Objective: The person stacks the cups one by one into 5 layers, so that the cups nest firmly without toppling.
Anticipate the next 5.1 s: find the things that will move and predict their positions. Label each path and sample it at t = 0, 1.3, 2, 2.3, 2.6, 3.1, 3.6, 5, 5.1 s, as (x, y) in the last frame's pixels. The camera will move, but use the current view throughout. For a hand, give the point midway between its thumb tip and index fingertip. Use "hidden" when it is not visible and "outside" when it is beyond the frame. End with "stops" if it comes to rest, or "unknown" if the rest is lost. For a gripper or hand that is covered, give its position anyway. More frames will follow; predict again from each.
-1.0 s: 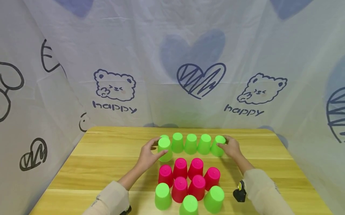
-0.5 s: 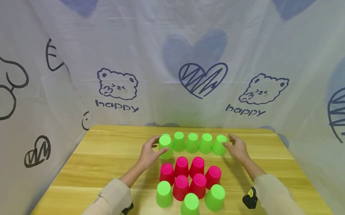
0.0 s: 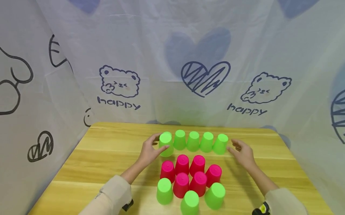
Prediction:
green plastic cup: (166, 145) (168, 132) (170, 128) stops
green plastic cup: (215, 196) (215, 196) (215, 196) (215, 196) (215, 196) (215, 196) (215, 195) (223, 191) (223, 190)
left hand: (166, 138) (167, 126) (168, 122) (170, 122) (170, 122) (171, 121) (172, 121) (158, 137) (158, 139)
right hand: (226, 142) (221, 165) (220, 179) (218, 183) (217, 185) (215, 186) (214, 186) (221, 182) (222, 180)

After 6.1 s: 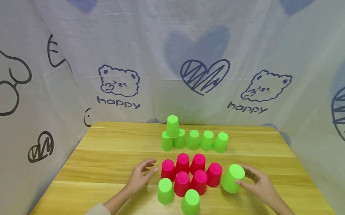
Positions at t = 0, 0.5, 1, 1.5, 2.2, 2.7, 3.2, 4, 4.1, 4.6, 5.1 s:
green plastic cup: (233, 179) (234, 167) (229, 157) (225, 150) (221, 141) (222, 137) (221, 133) (220, 129) stops
left hand: (157, 162) (159, 173) (161, 179) (164, 182) stops
right hand: (232, 169) (234, 159) (228, 150) (225, 144) (220, 135) (221, 130) (220, 126) (219, 123) (219, 123) (220, 122) (226, 127)

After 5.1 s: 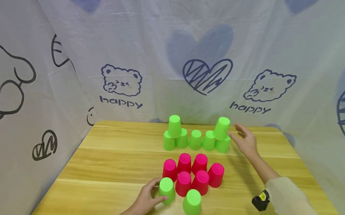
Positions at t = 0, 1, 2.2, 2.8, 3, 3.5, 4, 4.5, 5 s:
green plastic cup: (167, 191) (164, 186) (158, 172) (159, 164) (161, 162) (164, 155) (167, 149) (171, 150) (173, 150)
green plastic cup: (192, 202) (192, 202) (192, 202) (192, 202) (192, 202) (191, 202) (192, 201) (195, 196) (199, 184)
left hand: (167, 183) (164, 180) (157, 167) (158, 159) (160, 157) (163, 150) (166, 145) (170, 146) (172, 146)
right hand: (228, 127) (225, 146) (205, 183) (196, 192) (193, 193) (190, 193) (191, 193) (195, 188) (200, 176)

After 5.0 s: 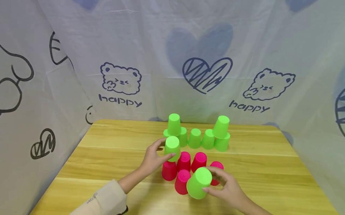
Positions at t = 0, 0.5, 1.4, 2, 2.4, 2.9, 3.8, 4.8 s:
green plastic cup: (172, 149) (175, 146) (181, 140) (186, 134) (187, 130) (190, 128) (190, 125) (190, 124)
green plastic cup: (199, 183) (203, 168) (204, 149) (204, 138) (204, 132) (205, 128) stops
left hand: (172, 144) (175, 141) (180, 135) (185, 131) (186, 127) (189, 126) (189, 124) (187, 129)
right hand: (200, 175) (204, 161) (203, 143) (204, 133) (204, 127) (203, 123) (204, 121) (206, 121)

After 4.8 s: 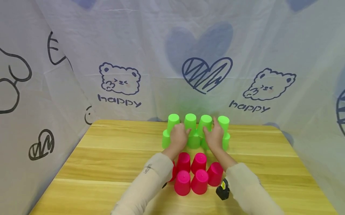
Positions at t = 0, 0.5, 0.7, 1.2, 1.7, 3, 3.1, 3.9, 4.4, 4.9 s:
pink plastic cup: (174, 172) (174, 172) (174, 172) (174, 172) (174, 172) (169, 170) (169, 171) (169, 170) (166, 168) (164, 161)
pink plastic cup: (215, 174) (215, 174) (215, 174) (215, 174) (215, 174) (215, 174) (216, 174) (215, 174) (216, 169) (215, 159)
left hand: (186, 129) (186, 128) (182, 134) (176, 148) (173, 155) (170, 163) (170, 164) (168, 166) (165, 163) (164, 157)
right hand: (206, 121) (206, 124) (206, 129) (207, 140) (209, 152) (210, 167) (211, 167) (211, 171) (212, 165) (212, 156)

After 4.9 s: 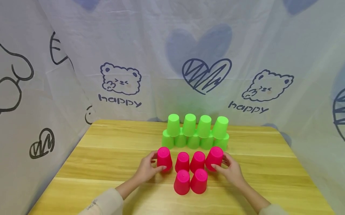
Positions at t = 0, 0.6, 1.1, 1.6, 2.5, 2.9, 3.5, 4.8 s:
pink plastic cup: (164, 159) (164, 153) (166, 146) (168, 137) (174, 119) (176, 115) (181, 110) (180, 109)
pink plastic cup: (215, 159) (215, 152) (213, 145) (210, 136) (205, 119) (204, 115) (201, 110) (200, 109)
left hand: (164, 156) (163, 150) (165, 144) (167, 136) (172, 120) (175, 116) (179, 110) (178, 108)
right hand: (211, 156) (212, 150) (210, 142) (208, 134) (202, 120) (201, 115) (199, 110) (198, 109)

